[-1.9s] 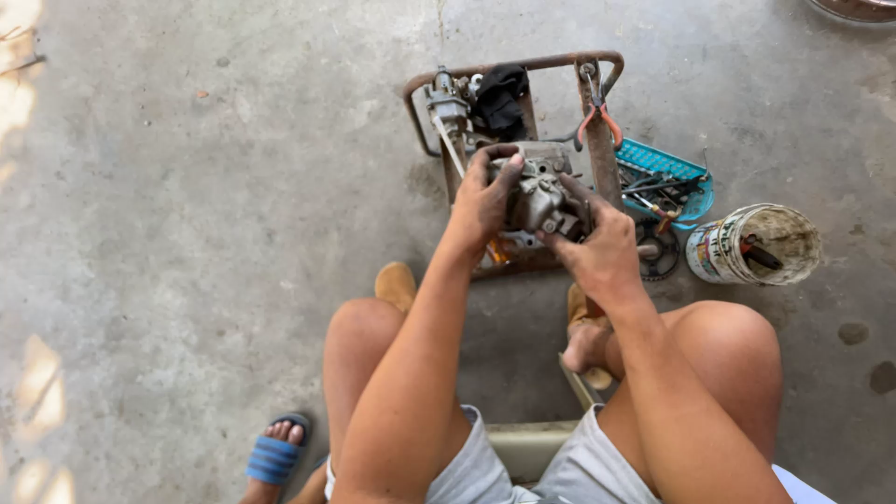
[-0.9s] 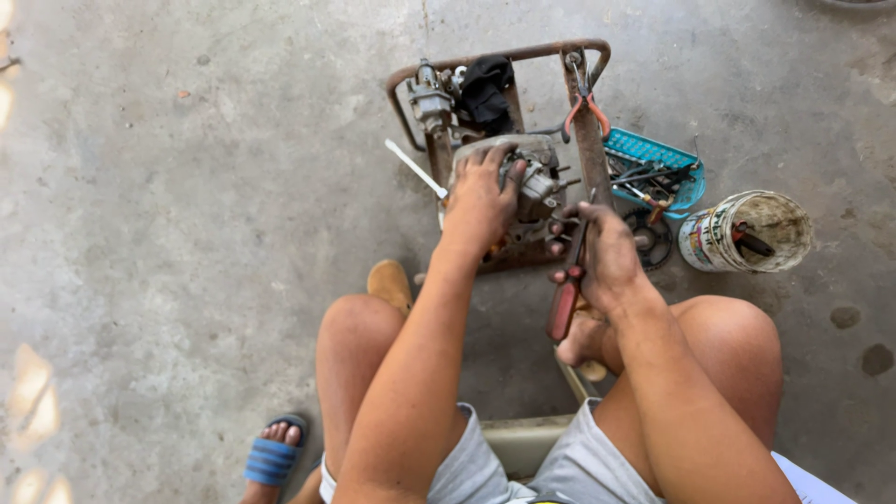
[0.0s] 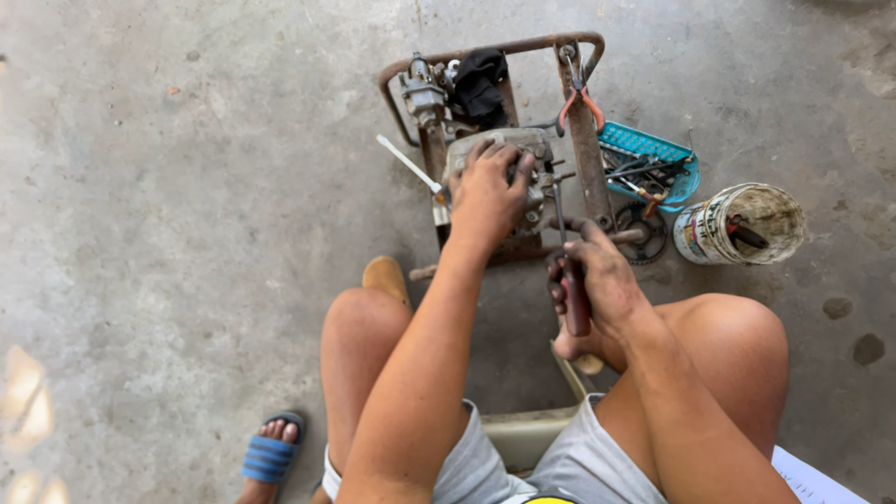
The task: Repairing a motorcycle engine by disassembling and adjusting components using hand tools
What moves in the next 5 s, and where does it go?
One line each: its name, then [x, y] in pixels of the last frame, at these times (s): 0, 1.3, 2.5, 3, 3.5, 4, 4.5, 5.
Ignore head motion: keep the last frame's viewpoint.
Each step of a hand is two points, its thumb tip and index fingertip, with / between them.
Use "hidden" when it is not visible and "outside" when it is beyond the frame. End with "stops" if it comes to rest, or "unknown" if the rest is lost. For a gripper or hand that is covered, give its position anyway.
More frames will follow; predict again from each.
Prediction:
left hand: [531, 159]/[525, 162] [523, 166]/[528, 157] [535, 159]/[534, 153] [539, 158]/[540, 170] [533, 160]/[531, 170] [534, 151]/[528, 173] [541, 154]/[534, 183] [538, 157]/[532, 184]
right hand: [566, 241]/[554, 222] [576, 249]/[559, 252] [578, 253]/[571, 232] [570, 260]/[565, 236] [588, 251]/[578, 249] [578, 254]/[569, 243] stops

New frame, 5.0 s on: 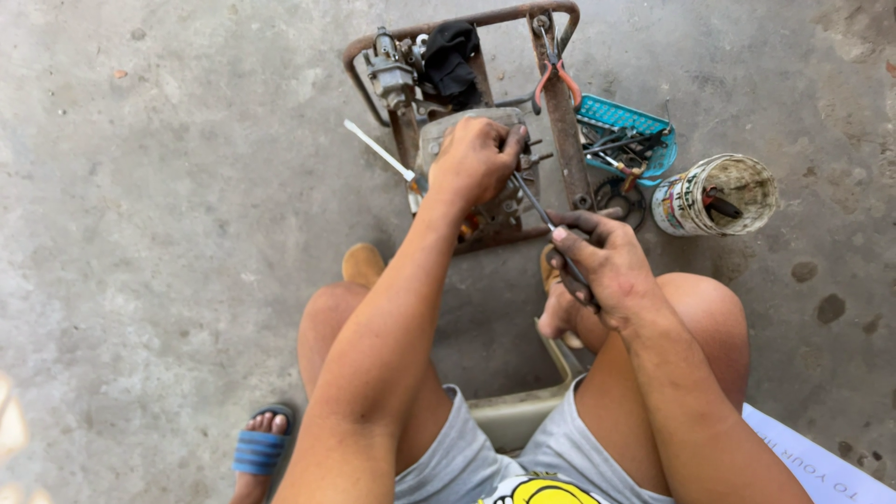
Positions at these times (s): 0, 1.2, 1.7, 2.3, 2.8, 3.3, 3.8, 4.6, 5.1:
left hand: [518, 133]/[513, 162] [503, 134]/[476, 139] [497, 129]/[488, 142] [508, 133]/[492, 142] [508, 142]/[496, 145] [511, 143]/[497, 143] [509, 138]/[495, 141] stops
right hand: [561, 236]/[552, 220] [566, 239]/[553, 222] [559, 242]/[548, 220] [558, 244]/[549, 218] [564, 235]/[554, 217] [558, 240]/[553, 218] [558, 233]/[549, 218] [545, 252]/[544, 228] [575, 236]/[555, 236]

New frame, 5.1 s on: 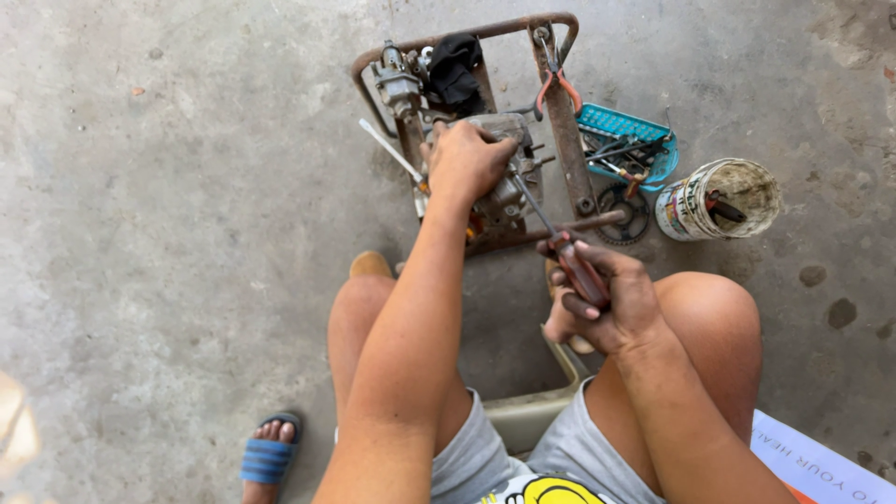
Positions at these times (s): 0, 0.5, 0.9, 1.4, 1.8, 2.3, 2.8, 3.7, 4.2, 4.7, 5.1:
right hand: [578, 243]/[559, 244] [560, 242]/[555, 242] [574, 242]/[560, 228] [568, 243]/[559, 231] [553, 249]/[547, 233] [574, 238]/[562, 231] [558, 252]/[555, 231] [546, 258]/[551, 233] [567, 245]/[562, 221] [570, 237]/[561, 233] [563, 244]/[560, 226]

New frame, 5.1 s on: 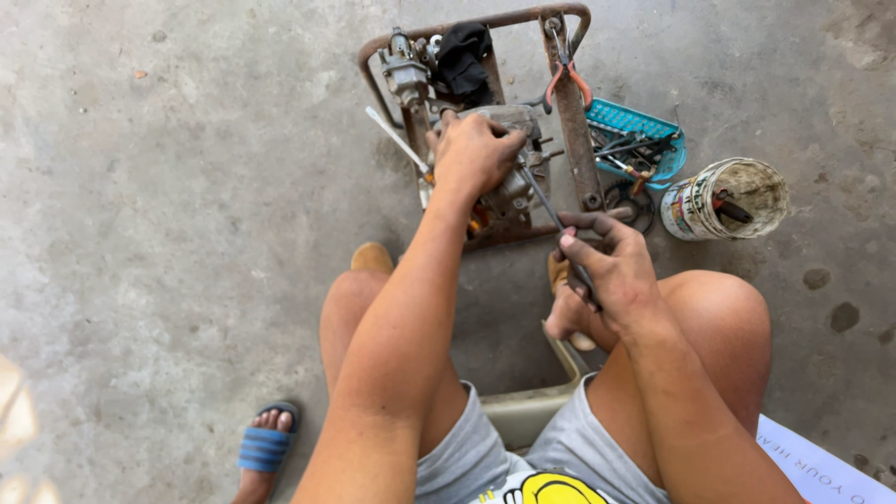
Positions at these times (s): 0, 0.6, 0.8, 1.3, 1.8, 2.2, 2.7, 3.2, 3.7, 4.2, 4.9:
grey metal carburetor: [508, 178] [511, 177] [514, 179] [533, 187] [525, 210] [510, 191] [505, 187] [513, 187] [519, 197] [518, 194] [509, 194]
red-handled screwdriver: [561, 230] [578, 203] [571, 189] [588, 181] [571, 188] [556, 189] [553, 186] [563, 183] [557, 195] [560, 200] [569, 190]
left hand: [520, 136]/[513, 139] [528, 133]/[515, 137] [536, 138]/[522, 144] [532, 123]/[521, 137] [521, 179]/[501, 180] [473, 130]/[488, 130] [497, 189]/[470, 131] [505, 194]/[476, 123] [488, 141]/[495, 174] [499, 165]/[489, 188] [497, 147]/[495, 174]
right hand: [570, 241]/[567, 223] [546, 227]/[571, 214] [514, 224]/[563, 196] [510, 215]/[567, 186] [539, 205]/[553, 189] [537, 173]/[537, 189] [541, 186]/[528, 190] [542, 194]/[546, 186] [553, 195]/[532, 194] [547, 163]/[545, 214] [550, 188]/[552, 198]

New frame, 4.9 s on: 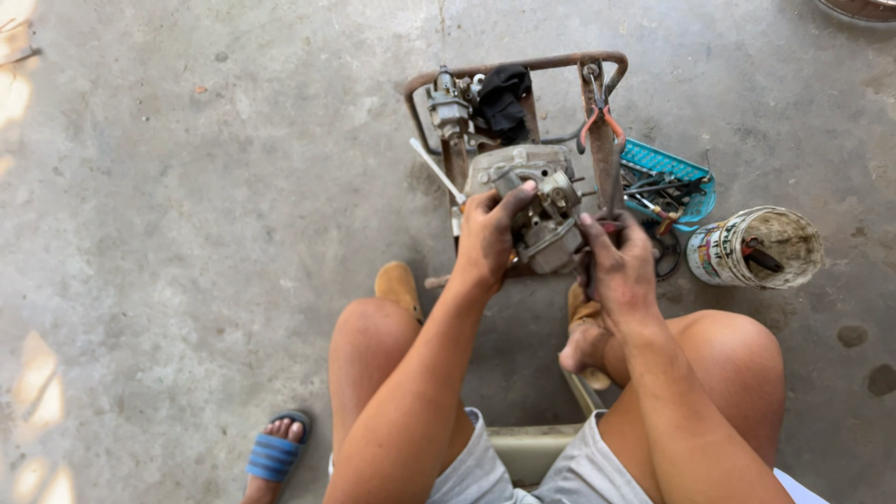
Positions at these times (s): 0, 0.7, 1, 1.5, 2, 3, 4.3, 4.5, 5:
grey metal carburetor: [546, 224] [542, 235] [554, 233] [562, 214] [559, 216] [526, 200] [516, 200] [515, 195] [533, 187]
red-handled screwdriver: [608, 224] [645, 216] [622, 213] [624, 209] [621, 223] [611, 207] [560, 205] [579, 191] [615, 190]
left hand: [539, 178]/[534, 204] [534, 194]/[525, 229] [532, 169]/[540, 181] [564, 202]/[546, 177] [533, 190]/[557, 168] [530, 182]/[524, 157] [508, 179]/[509, 158] [512, 172]/[506, 149] [507, 145]/[521, 165]
right hand: [588, 220]/[589, 230] [570, 238]/[622, 223] [564, 241]/[601, 219] [555, 238]/[607, 206] [543, 247]/[600, 225] [596, 201]/[592, 203] [551, 225]/[562, 219] [551, 206]/[556, 201] [568, 180]/[579, 176]

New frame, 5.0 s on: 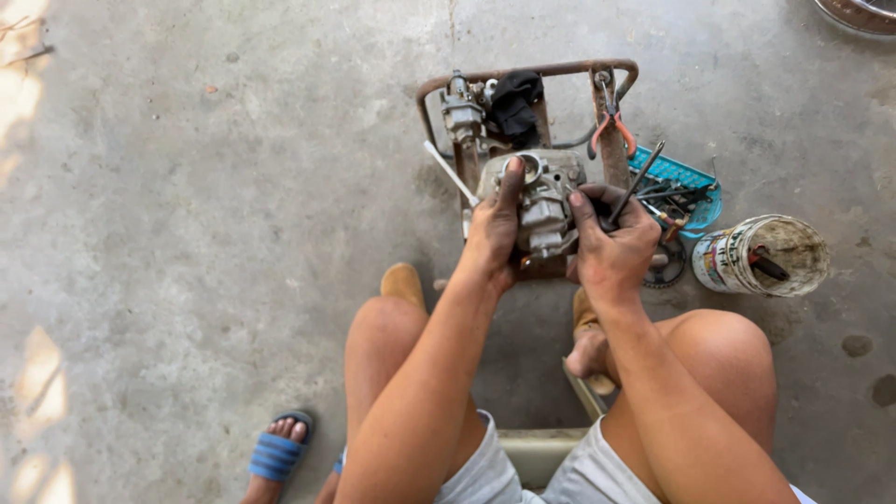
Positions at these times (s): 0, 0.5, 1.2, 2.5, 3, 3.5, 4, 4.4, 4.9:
red-handled screwdriver: [619, 210] [619, 211] [610, 215] [583, 217] [596, 217] stops
left hand: [515, 164]/[527, 182] [509, 162]/[516, 183] [531, 164]/[515, 180] [539, 175]/[511, 189] stops
right hand: [574, 199]/[584, 195] [575, 202]/[587, 200] [558, 226]/[573, 218] [557, 213]/[561, 213] [558, 225]/[563, 217] [558, 221]/[565, 219] stops

